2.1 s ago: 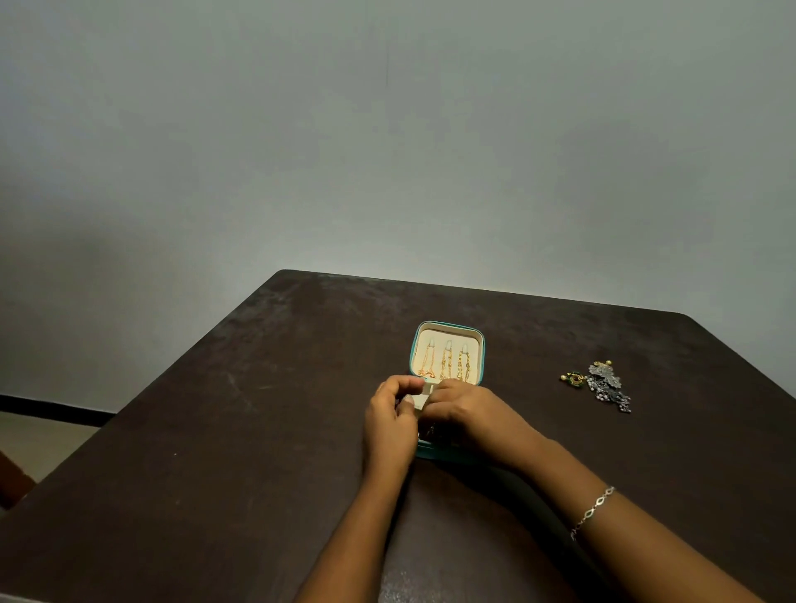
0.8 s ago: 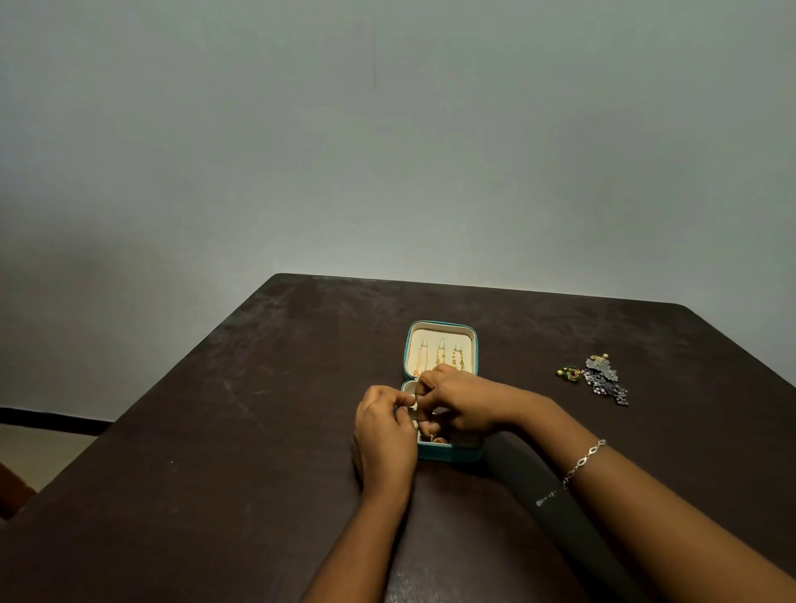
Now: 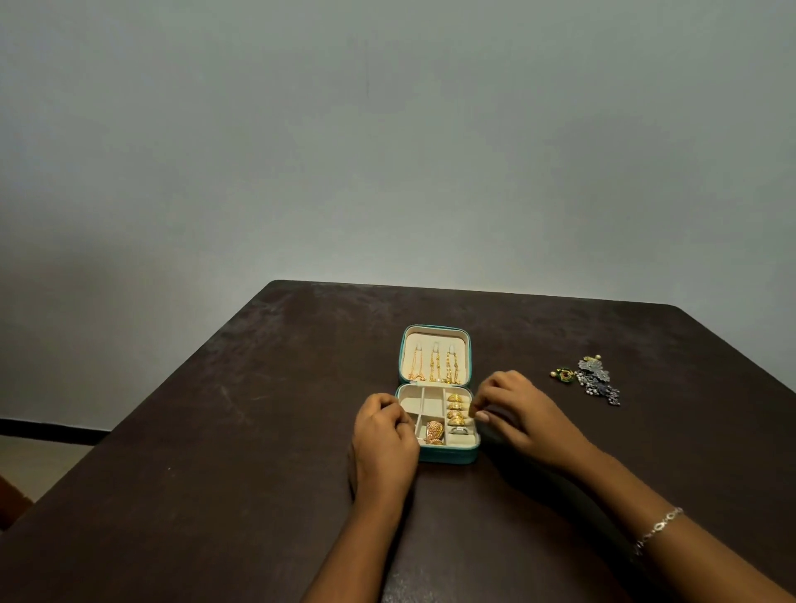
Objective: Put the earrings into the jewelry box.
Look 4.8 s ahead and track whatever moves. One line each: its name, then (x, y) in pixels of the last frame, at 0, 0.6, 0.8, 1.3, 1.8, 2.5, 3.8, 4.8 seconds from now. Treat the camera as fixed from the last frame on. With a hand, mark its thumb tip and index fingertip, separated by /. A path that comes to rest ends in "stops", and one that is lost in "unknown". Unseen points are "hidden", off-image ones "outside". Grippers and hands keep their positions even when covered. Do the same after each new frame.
gold and green earring: (563, 375) (563, 375) (563, 375) (563, 375) (563, 375) (563, 375) hidden (550, 363)
short silver earring: (590, 364) (590, 364) (590, 364) (590, 364) (590, 364) (590, 364) (596, 366) (623, 350)
left hand: (394, 415)/(408, 419) (396, 422)/(411, 415) (396, 423)/(411, 417) (399, 423)/(412, 421) (400, 420)/(411, 421) (546, 464)/(550, 451) (566, 368)/(567, 363) (554, 367)/(563, 358)
right hand: (473, 411)/(468, 412) (440, 420)/(427, 416) (421, 422)/(416, 420) (417, 424)/(421, 411) (462, 406)/(435, 413) (582, 417)/(588, 420) (600, 362)/(588, 356) (632, 353)/(628, 337)

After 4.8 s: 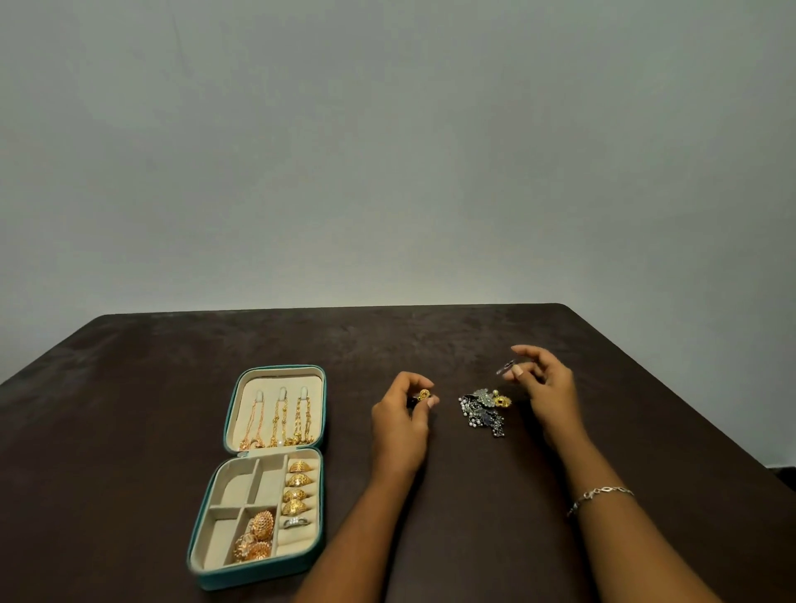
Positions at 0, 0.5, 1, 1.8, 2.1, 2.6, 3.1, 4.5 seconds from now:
gold and green earring: (423, 397) (425, 424) (431, 429) hidden hidden (410, 551) hidden (158, 498)
gold and green earring: (501, 400) (504, 410) (500, 426) (491, 458) (483, 492) (443, 510) (363, 538) hidden
short silver earring: (506, 367) (507, 390) stops
left hand: (430, 400)/(435, 391) (433, 426)/(431, 411) (440, 438)/(444, 419) (429, 447)/(438, 439) (421, 471)/(437, 473) (419, 543)/(431, 540) (204, 488)/(216, 463) (179, 496)/(178, 469)
right hand: (515, 370)/(509, 353) (516, 416)/(502, 400) (509, 403)/(506, 399) (490, 440)/(479, 423) (482, 467)/(476, 460) (461, 464)/(434, 464) (381, 498)/(369, 493) (222, 520)/(216, 520)

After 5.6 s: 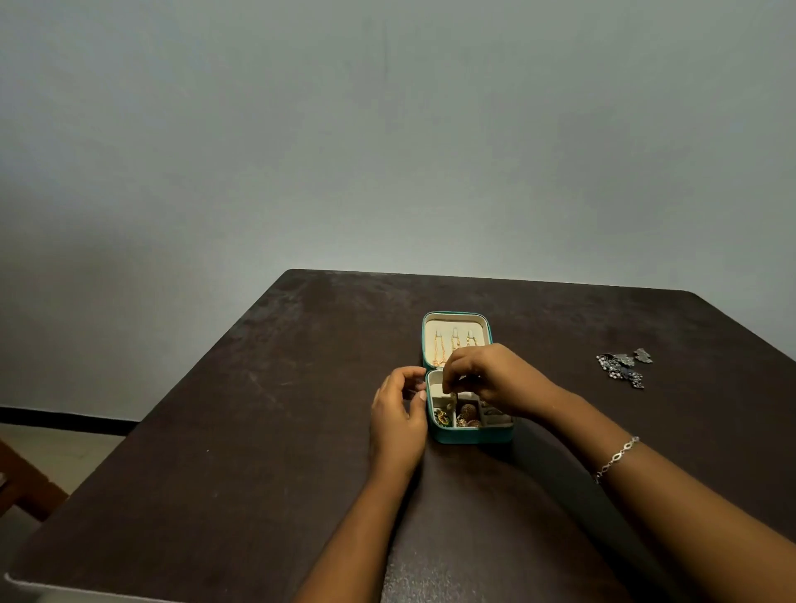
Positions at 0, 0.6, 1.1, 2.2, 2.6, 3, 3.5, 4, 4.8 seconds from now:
short silver earring: (624, 359) (624, 359) (624, 359) (624, 359) (626, 359) (636, 355) (588, 365) (583, 377) (582, 374)
left hand: (421, 392)/(428, 373) (414, 398)/(422, 372) (410, 393)/(420, 371) (622, 419)/(626, 399) (608, 386)/(602, 376) (600, 381)/(595, 375) (592, 374)/(586, 345) (574, 371)/(582, 357) (575, 374)/(580, 369)
right hand: (453, 382)/(441, 387) (446, 430)/(423, 405) (486, 401)/(468, 380) (656, 388)/(658, 379) (621, 354)/(628, 369) (637, 346)/(638, 349) (589, 361)/(585, 356) (646, 348)/(639, 343) (641, 349)/(639, 339)

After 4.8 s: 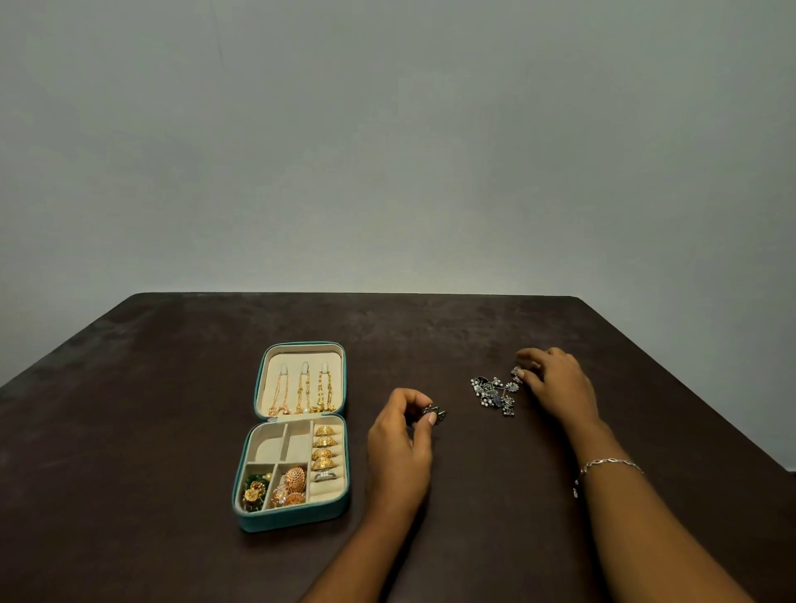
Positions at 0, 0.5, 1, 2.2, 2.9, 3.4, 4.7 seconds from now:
short silver earring: (517, 374) (531, 378) (476, 396) (451, 437) (269, 438) (270, 445) hidden
short silver earring: (434, 413) (432, 415) (434, 417) (299, 424) (226, 439) (233, 430) hidden
left hand: (430, 412)/(434, 406) (427, 410)/(433, 404) (433, 410)/(441, 398) (283, 420)/(302, 404) (211, 435)/(217, 421) (221, 437)/(226, 411) (203, 441)/(211, 408)
right hand: (519, 367)/(518, 355) (534, 368)/(528, 366) (474, 393)/(474, 391) (456, 429)/(441, 422) (278, 422)/(264, 423) (266, 428)/(264, 422) (271, 436)/(250, 440)

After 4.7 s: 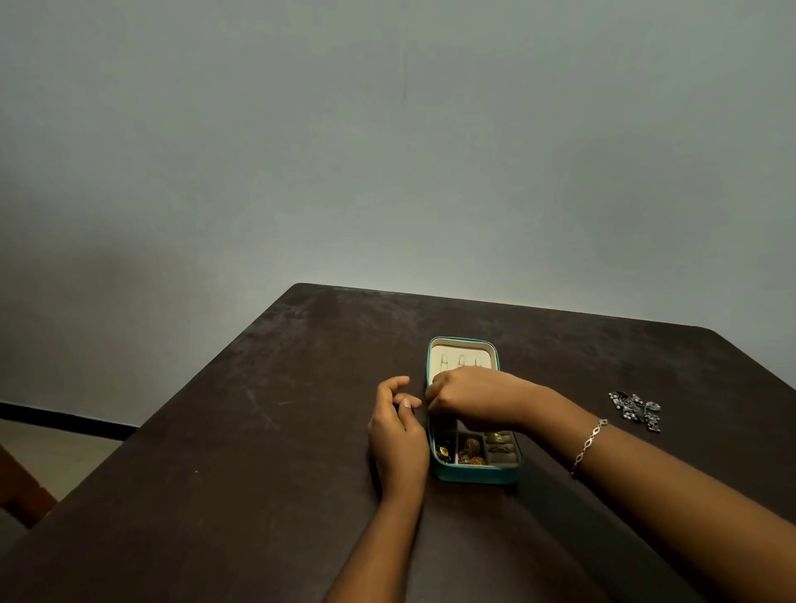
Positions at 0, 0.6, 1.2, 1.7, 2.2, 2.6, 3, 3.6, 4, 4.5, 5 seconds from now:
long silver dangling earring: (634, 403) (634, 403) (634, 403) (644, 403) (662, 394) (668, 387) (635, 396) (624, 396) (608, 397) (583, 400) (580, 398)
long silver dangling earring: (645, 418) (645, 418) (645, 418) (645, 418) (645, 418) (645, 418) (645, 418) (645, 418) (645, 418) (620, 425) (645, 397)
left hand: (399, 403)/(408, 378) (428, 394)/(435, 386) (634, 470)/(645, 466) (620, 405)/(625, 405) (616, 400)/(627, 392) (632, 393)/(638, 380) (633, 389)/(633, 379) (625, 382)/(626, 369) (599, 376)/(609, 371) (573, 370)/(580, 367) (563, 369)/(575, 365)
right hand: (450, 409)/(429, 410) (573, 460)/(561, 459) (685, 446)/(684, 440) (653, 393)/(652, 391) (659, 380)/(661, 382) (660, 363)/(666, 365) (625, 378)/(631, 379) (623, 374)/(620, 371) (678, 373)/(672, 373) (613, 435)/(603, 422) (643, 402)/(630, 385)

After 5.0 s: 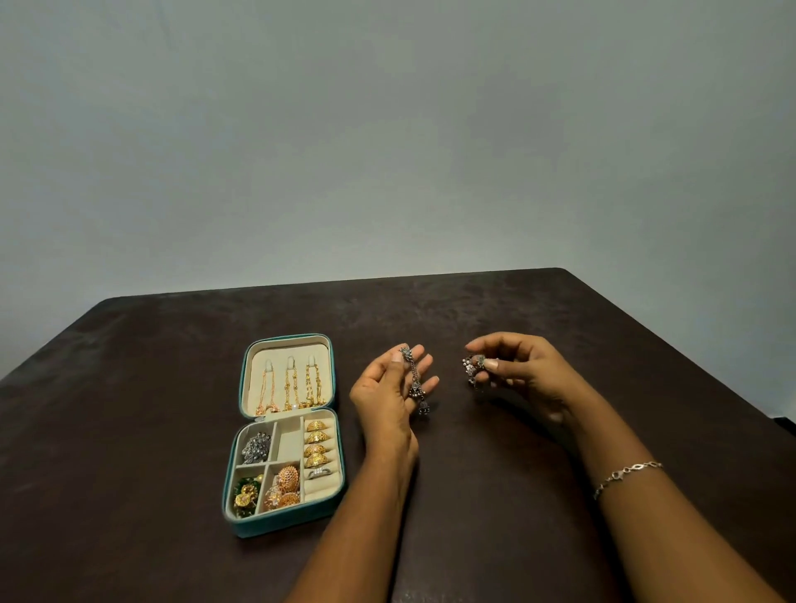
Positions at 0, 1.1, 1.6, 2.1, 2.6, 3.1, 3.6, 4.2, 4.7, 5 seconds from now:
long silver dangling earring: (415, 382) (458, 386) (442, 391) (428, 409) (438, 420) (434, 412) (434, 416) (459, 371) (451, 381) (450, 398)
long silver dangling earring: (475, 367) (471, 369) (476, 374) (465, 370) (468, 373) (472, 377) (471, 375) (469, 372) (457, 379) (455, 403)
left hand: (398, 351)/(410, 344) (467, 372)/(469, 371) (447, 367)/(449, 367) (396, 341)/(432, 349) (384, 334)/(432, 341) (409, 347)/(435, 351) (389, 338)/(426, 343) (453, 367)/(451, 353) (449, 363)/(451, 353) (442, 383)/(451, 378)
right hand: (483, 367)/(468, 352) (473, 370)/(464, 346) (467, 371)/(460, 354) (466, 354)/(460, 346) (426, 394)/(420, 390) (438, 377)/(435, 375) (424, 397)/(423, 391) (455, 349)/(453, 355) (458, 365)/(453, 356) (460, 371)/(457, 364)

